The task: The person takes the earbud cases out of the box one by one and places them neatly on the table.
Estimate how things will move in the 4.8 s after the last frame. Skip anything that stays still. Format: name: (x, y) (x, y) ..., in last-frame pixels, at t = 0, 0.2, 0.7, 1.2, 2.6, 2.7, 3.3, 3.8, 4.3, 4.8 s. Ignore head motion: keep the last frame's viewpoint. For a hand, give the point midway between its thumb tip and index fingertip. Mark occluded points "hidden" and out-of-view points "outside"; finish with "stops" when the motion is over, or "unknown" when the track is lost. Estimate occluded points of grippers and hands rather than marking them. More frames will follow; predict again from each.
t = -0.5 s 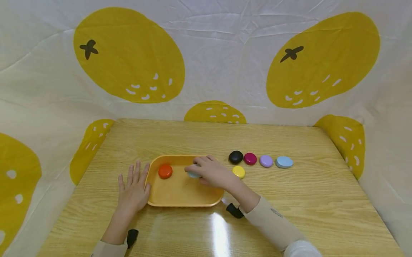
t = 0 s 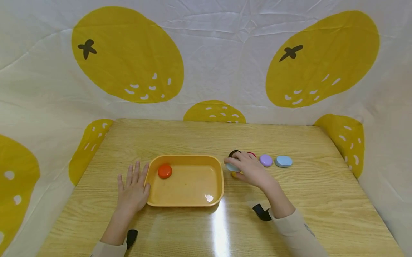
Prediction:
pale blue oval earbud case: (234, 167) (244, 169) (255, 173) stops
right hand: (229, 170) (239, 172) (251, 176) (253, 176) (183, 156) (177, 157) (160, 172) (158, 179) stops

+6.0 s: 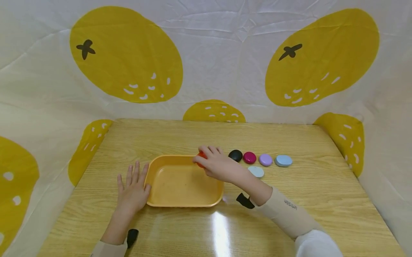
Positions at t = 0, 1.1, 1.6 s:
round orange-red earbud case: (202, 158) (271, 170) hidden
right hand: (198, 165) (268, 172) unknown

